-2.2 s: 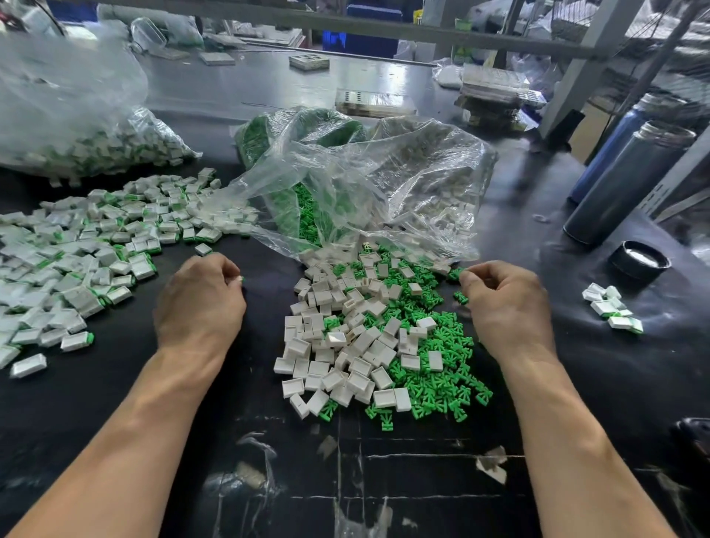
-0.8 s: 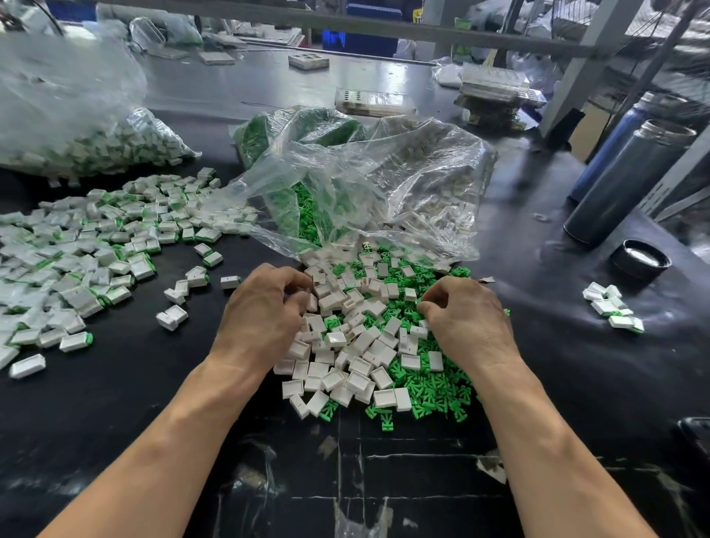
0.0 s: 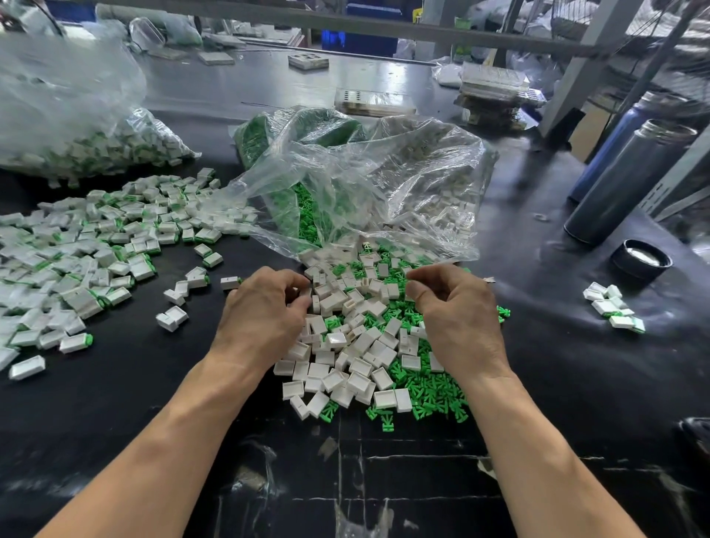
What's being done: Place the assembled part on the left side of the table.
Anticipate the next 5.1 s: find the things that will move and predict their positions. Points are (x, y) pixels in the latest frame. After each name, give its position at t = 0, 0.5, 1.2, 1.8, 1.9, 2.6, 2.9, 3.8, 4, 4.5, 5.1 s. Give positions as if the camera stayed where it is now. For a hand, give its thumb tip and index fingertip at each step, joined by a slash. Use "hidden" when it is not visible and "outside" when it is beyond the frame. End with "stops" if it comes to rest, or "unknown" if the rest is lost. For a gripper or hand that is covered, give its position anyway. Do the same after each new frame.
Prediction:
white plastic housing: (306, 288) (303, 277) (361, 281) (360, 283) (360, 283) (355, 282) (356, 286) (357, 292) (360, 281) (388, 292) (389, 293)
green plastic clip: (407, 280) (395, 275) (375, 275) (370, 283) (369, 284) (366, 284) (365, 287) (366, 292) (372, 282) (398, 292) (398, 292)
left hand: (310, 290)/(310, 279) (307, 281)/(311, 268) (364, 289)/(354, 278) (366, 290)/(355, 281) (365, 289)/(360, 281) (362, 288)/(360, 280) (359, 292)/(360, 287) (356, 297)/(362, 292) (360, 288)/(360, 285) (390, 298)/(389, 295) (393, 300)/(390, 299)
right hand: (408, 280)/(405, 272) (400, 278)/(397, 268) (383, 281)/(381, 275) (374, 282)/(375, 283) (373, 285)/(372, 287) (368, 286)/(369, 281) (365, 292)/(366, 286) (365, 302)/(364, 295) (389, 269)/(371, 281) (402, 256)/(363, 312) (405, 258)/(389, 325)

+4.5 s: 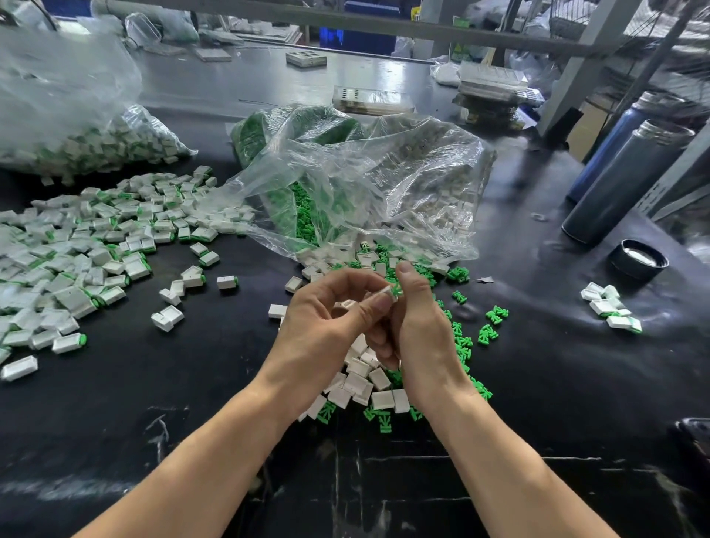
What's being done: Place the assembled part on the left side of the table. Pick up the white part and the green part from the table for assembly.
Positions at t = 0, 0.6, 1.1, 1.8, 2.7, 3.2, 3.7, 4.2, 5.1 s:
white plastic housing: (386, 292) (387, 293) (386, 288) (386, 288) (385, 287) (334, 272) hidden hidden hidden
green plastic clip: (396, 292) (396, 292) (392, 287) (390, 285) (390, 286) (340, 270) hidden hidden hidden
white plastic housing: (277, 312) (277, 312) (277, 312) (277, 312) (277, 312) (277, 312) (277, 312) (279, 310) (278, 288)
left hand: (388, 298)/(387, 295) (391, 300)/(389, 299) (393, 295)/(394, 293) (392, 295)/(393, 292) (392, 291)/(391, 290) (341, 280)/(339, 270) (234, 276)/(239, 267) (287, 310)/(293, 303) (284, 288)/(283, 283)
right hand: (401, 255)/(361, 313) (404, 258)/(388, 326) (395, 265)/(353, 297) (400, 264)/(353, 286) (400, 267)/(349, 291) (428, 251)/(397, 308) (433, 261)/(420, 307) (410, 296)/(416, 307) (413, 287)/(416, 294)

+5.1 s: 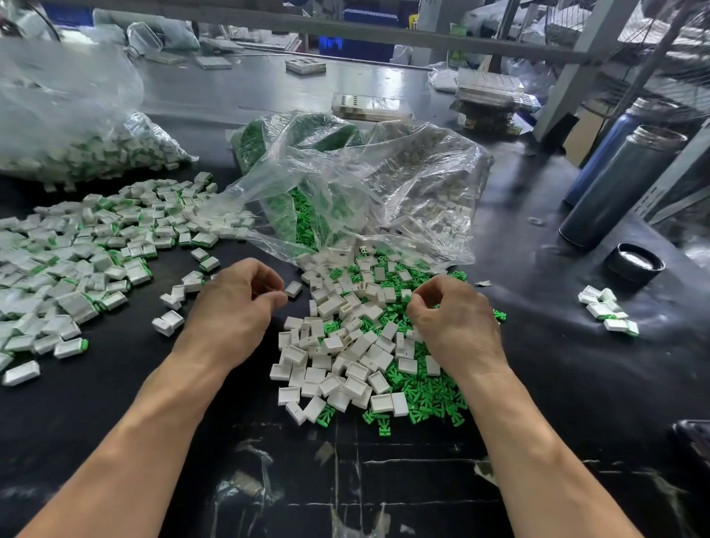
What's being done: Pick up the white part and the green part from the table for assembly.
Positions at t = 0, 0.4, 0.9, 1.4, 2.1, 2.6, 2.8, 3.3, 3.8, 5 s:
white plastic housing: (277, 293) (337, 289) (349, 292) (349, 296) (351, 291) (350, 299) (352, 301) (355, 296) (355, 297) (364, 288)
green plastic clip: (413, 297) (388, 280) (363, 288) (360, 295) (360, 296) (356, 300) (357, 304) (360, 297) (360, 299) (380, 289)
left hand: (284, 293)/(283, 288) (342, 299)/(344, 280) (352, 302)/(355, 284) (352, 304)/(354, 290) (354, 302)/(351, 285) (348, 309)/(350, 292) (344, 318)/(354, 299) (349, 308)/(355, 289) (351, 305)/(359, 305) (371, 297)/(370, 288)
right hand: (411, 292)/(414, 298) (387, 284)/(393, 272) (365, 294)/(365, 280) (368, 298)/(363, 284) (363, 294)/(363, 296) (359, 300)/(357, 303) (360, 306)/(357, 306) (363, 298)/(360, 302) (369, 300)/(364, 300) (384, 273)/(371, 297)

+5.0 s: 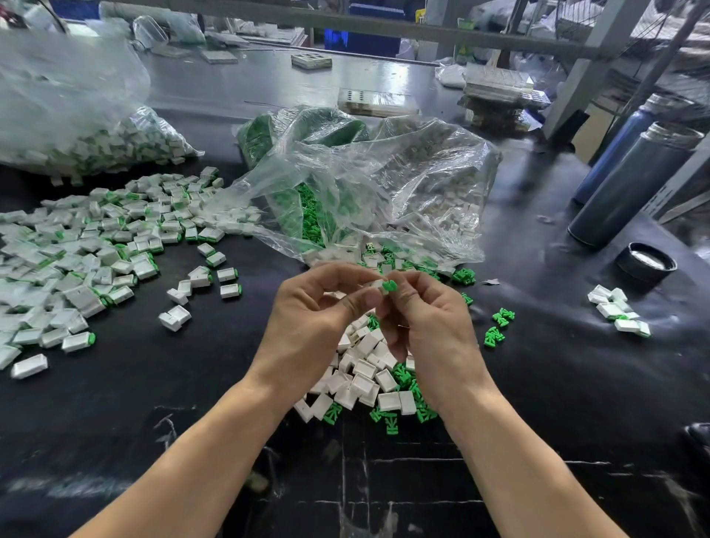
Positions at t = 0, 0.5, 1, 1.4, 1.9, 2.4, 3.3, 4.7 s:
white plastic housing: (376, 285) (378, 285) (395, 299) (398, 298) (396, 298) (390, 289) (364, 292) (364, 292)
green plastic clip: (389, 286) (391, 286) (400, 298) (403, 297) (401, 296) (399, 290) (367, 292) (367, 292)
left hand: (380, 294)/(379, 284) (387, 296)/(386, 282) (401, 309)/(401, 294) (400, 307)/(397, 297) (398, 307)/(397, 300) (390, 298)/(386, 289) (357, 299)/(366, 291) (357, 300)/(365, 288)
right hand: (393, 270)/(380, 294) (423, 245)/(361, 306) (405, 262)/(354, 292) (405, 276)/(358, 281) (408, 277)/(357, 288) (412, 262)/(368, 315) (370, 298)/(370, 290) (369, 297)/(370, 296)

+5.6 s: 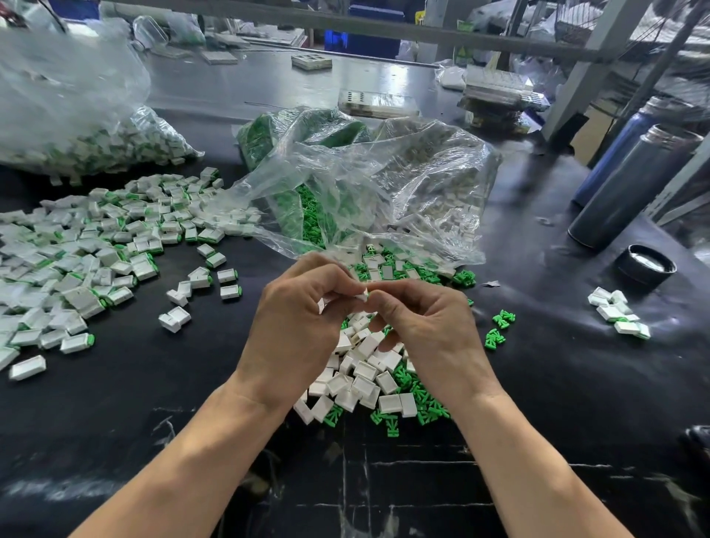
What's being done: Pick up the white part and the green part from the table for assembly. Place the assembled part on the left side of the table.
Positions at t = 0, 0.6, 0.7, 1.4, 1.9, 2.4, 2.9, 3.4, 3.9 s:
white plastic housing: (362, 295) (371, 293) (371, 292) (359, 290) (273, 281) (253, 283) (231, 285) stops
green plastic clip: (367, 295) (374, 293) (374, 292) (371, 290) (284, 281) (263, 283) (241, 286) stops
white plastic housing: hidden hidden hidden hidden (300, 322) (300, 322) (304, 319) (308, 313) (313, 280)
left hand: (361, 302)/(364, 293) (370, 299)/(369, 289) (370, 299)/(369, 288) (368, 299)/(374, 279) (283, 285)/(281, 267) (270, 285)/(270, 268) (307, 311)/(308, 315) (307, 305)/(311, 308) (309, 279)/(318, 278)
right hand: (373, 298)/(366, 291) (375, 295)/(371, 291) (375, 295)/(373, 289) (377, 287)/(374, 291) (423, 270)/(418, 277) (422, 293)/(418, 298) (398, 297)/(394, 293) (417, 306)/(408, 304) (392, 311)/(385, 306)

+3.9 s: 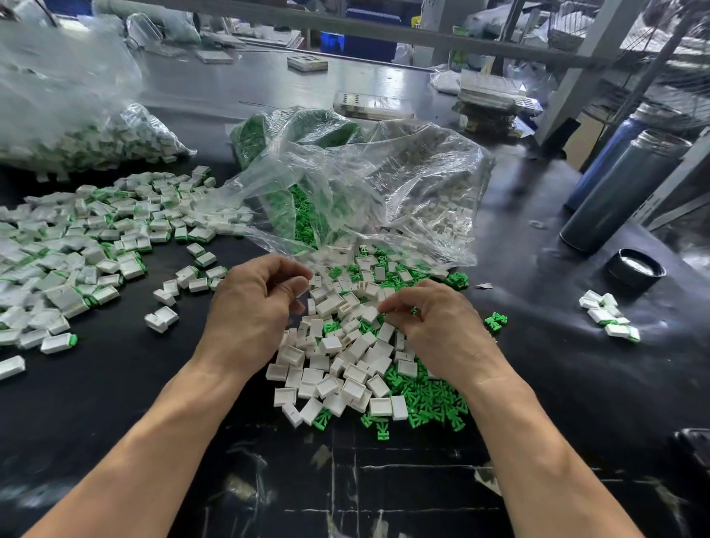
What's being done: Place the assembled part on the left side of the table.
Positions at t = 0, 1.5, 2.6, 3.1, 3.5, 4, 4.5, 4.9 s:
white plastic housing: (304, 281) (354, 290) (356, 288) (357, 291) (355, 289) (350, 292) stops
green plastic clip: hidden (378, 283) (368, 287) (367, 289) (364, 288) (356, 295) stops
left hand: (299, 280)/(309, 278) (357, 306)/(356, 281) (353, 290)/(350, 286) (358, 295)/(355, 293) (359, 294)/(353, 292) (346, 302)/(357, 295) (343, 306)/(354, 297) (347, 305)/(357, 301)
right hand: (384, 313)/(377, 308) (382, 288)/(374, 274) (374, 285)/(373, 281) (373, 284)/(374, 281) (371, 290)/(369, 288) (361, 298)/(358, 293) (360, 303)/(356, 298) (362, 305)/(360, 301)

